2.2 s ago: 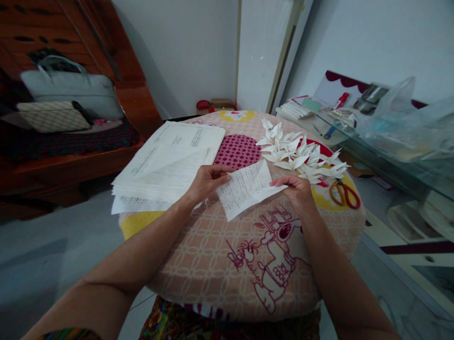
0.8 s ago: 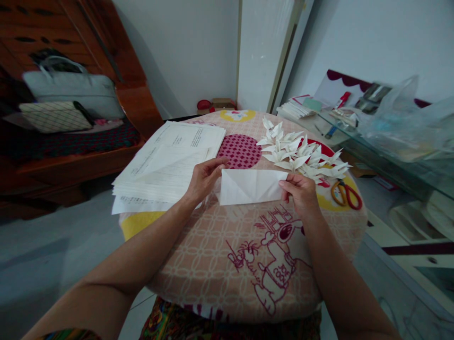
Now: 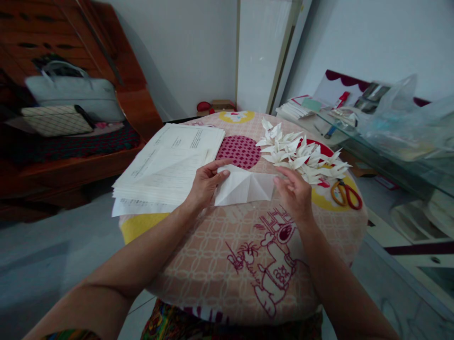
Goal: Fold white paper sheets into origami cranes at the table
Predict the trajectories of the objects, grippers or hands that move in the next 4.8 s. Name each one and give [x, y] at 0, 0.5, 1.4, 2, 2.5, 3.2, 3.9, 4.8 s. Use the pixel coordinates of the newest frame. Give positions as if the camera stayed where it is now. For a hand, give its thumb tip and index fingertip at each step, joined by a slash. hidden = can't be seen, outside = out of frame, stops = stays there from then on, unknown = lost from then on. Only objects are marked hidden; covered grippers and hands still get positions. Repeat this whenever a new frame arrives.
square white paper sheet: [246, 186] [248, 188] [252, 187] [250, 197] [251, 195] [251, 197] [250, 199] [250, 180]
left hand: [232, 172]/[231, 161] [235, 179]/[236, 170] [237, 185]/[236, 169] [242, 191]/[245, 177] [239, 184]/[241, 183] [238, 180]/[239, 182] [240, 182]/[240, 184] [233, 170]/[233, 171]
right hand: [276, 179]/[275, 168] [276, 184]/[270, 185] [277, 182]/[274, 175] [267, 190]/[265, 187] [267, 189]/[263, 189] [266, 187]/[262, 190] [263, 188]/[261, 196] [275, 177]/[275, 189]

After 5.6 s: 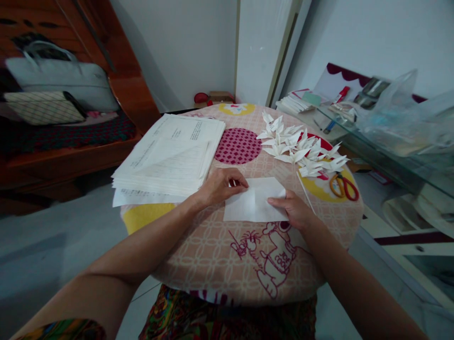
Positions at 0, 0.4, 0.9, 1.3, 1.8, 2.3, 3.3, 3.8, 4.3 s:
square white paper sheet: [256, 199] [256, 200] [256, 196] [261, 194] [259, 196] [253, 193] [257, 191] [259, 190] [261, 194]
left hand: [246, 188]/[247, 189] [246, 186]/[246, 188] [247, 185]/[249, 185] [244, 177]/[248, 177] [245, 174]/[246, 169] [235, 169]/[235, 159] [239, 171]/[238, 154] [241, 181]/[232, 152] [250, 194]/[254, 170]
right hand: [267, 202]/[262, 193] [268, 203]/[264, 193] [269, 202]/[267, 191] [274, 200]/[273, 189] [274, 204]/[271, 194] [272, 203]/[268, 192] [277, 191]/[274, 187] stops

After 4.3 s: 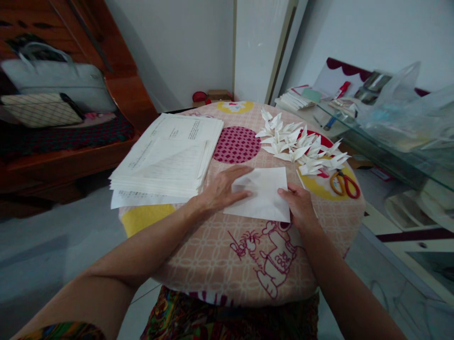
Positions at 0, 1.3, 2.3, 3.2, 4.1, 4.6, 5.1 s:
right hand: [277, 191]/[276, 185] [284, 214]/[270, 211] [279, 193]/[277, 187] [281, 193]/[278, 193] [280, 194]/[278, 192] [284, 194]/[280, 192] [260, 202]/[259, 205]

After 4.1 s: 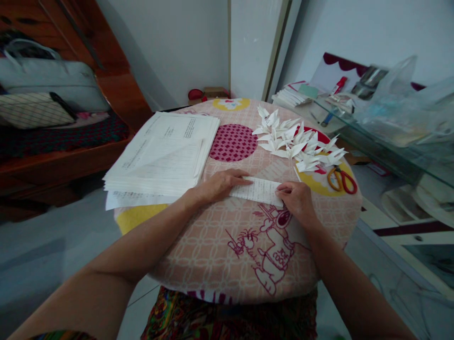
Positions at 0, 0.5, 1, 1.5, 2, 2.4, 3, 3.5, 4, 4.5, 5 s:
square white paper sheet: [257, 191] [259, 190] [255, 187] [256, 190] [256, 189] [254, 189] [251, 189] [258, 170] [255, 182] [258, 195] [257, 188]
left hand: [239, 184]/[252, 184] [240, 196]/[255, 196] [235, 198]/[251, 203] [234, 197]/[250, 203] [236, 201]/[251, 205] [224, 198]/[230, 204] [219, 170]/[230, 166] [223, 159]/[236, 154] [232, 176]/[231, 173] [241, 202]/[252, 198] [239, 193]/[238, 194]
right hand: [278, 192]/[275, 190] [282, 191]/[278, 189] [258, 200]/[257, 203] [272, 205]/[270, 207] [268, 200]/[268, 200] [268, 201]/[268, 201] [262, 181]/[257, 171] [270, 172]/[270, 173] [277, 182]/[278, 175] [284, 203]/[274, 198] [278, 200]/[273, 200]

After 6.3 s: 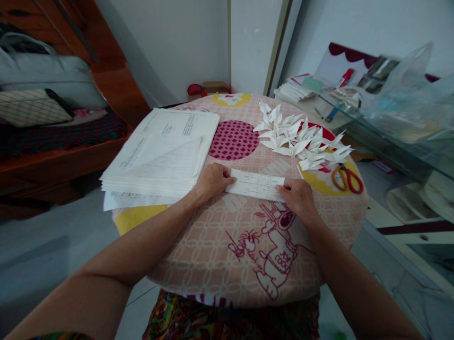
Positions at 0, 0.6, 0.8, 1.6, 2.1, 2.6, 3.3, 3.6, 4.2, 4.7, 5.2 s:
left hand: [233, 179]/[227, 184] [233, 179]/[228, 182] [234, 179]/[240, 168] [242, 194]/[259, 194] [237, 196]/[258, 200] [237, 196]/[258, 201] [228, 199]/[240, 201] unknown
right hand: [279, 186]/[281, 193] [278, 186]/[281, 190] [278, 185]/[281, 191] [275, 184]/[272, 186] [263, 198]/[262, 199] [291, 204]/[291, 205] [271, 196]/[271, 197] [272, 196]/[271, 196] [278, 177]/[279, 172] [273, 165]/[274, 179] [270, 174]/[271, 175]

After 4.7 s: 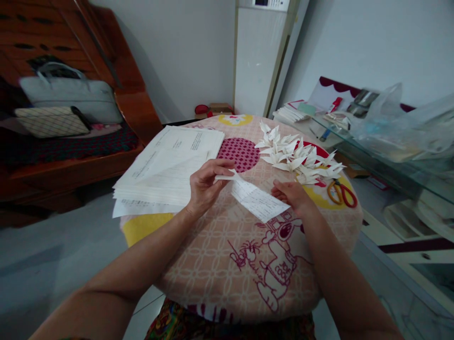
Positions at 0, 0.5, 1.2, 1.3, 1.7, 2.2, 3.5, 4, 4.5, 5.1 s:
square white paper sheet: [254, 197] [254, 190] [258, 184] [256, 187] [255, 190] [255, 188] [257, 193] [262, 198] stops
left hand: [232, 178]/[232, 177] [231, 183]/[235, 187] [239, 180]/[238, 173] [242, 185]/[244, 181] [243, 192]/[246, 180] [241, 190]/[245, 181] [234, 176]/[238, 171] [249, 196]/[249, 188] [252, 193]/[253, 190] [255, 194]/[258, 189]
right hand: [273, 179]/[273, 192] [270, 187]/[271, 188] [285, 179]/[285, 178] [284, 179]/[283, 178] [281, 181]/[281, 179] [279, 181]/[277, 182] [277, 187]/[276, 182] [279, 194]/[280, 192] [286, 189]/[288, 179] [276, 192]/[271, 190]

